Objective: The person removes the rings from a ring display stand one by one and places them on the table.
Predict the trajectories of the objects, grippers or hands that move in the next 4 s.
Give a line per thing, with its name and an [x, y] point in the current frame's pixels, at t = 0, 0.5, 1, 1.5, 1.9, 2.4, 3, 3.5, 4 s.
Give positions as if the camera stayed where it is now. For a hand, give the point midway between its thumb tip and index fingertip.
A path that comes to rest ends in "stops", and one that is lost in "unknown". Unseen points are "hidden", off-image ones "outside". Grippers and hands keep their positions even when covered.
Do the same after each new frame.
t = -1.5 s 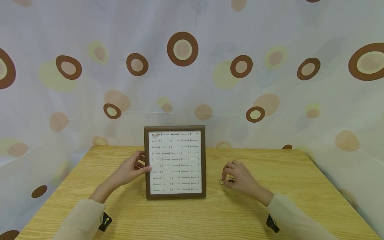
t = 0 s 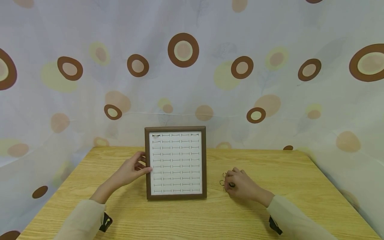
right hand: [229, 187] [228, 175] [222, 157] [209, 148] [195, 146] [177, 144] [165, 137] [162, 136] [162, 135]

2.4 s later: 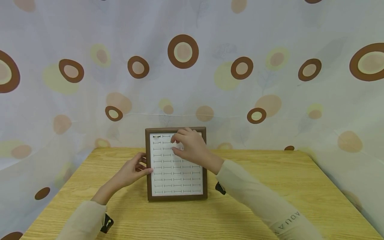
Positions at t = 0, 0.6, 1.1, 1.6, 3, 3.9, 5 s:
dark metallic ring: [157, 137] [157, 137] [157, 137] [156, 137] [156, 137] [157, 139] [201, 155]
right hand: [177, 144] [166, 138] [162, 137] [163, 136] [162, 136] [164, 139] [206, 155]

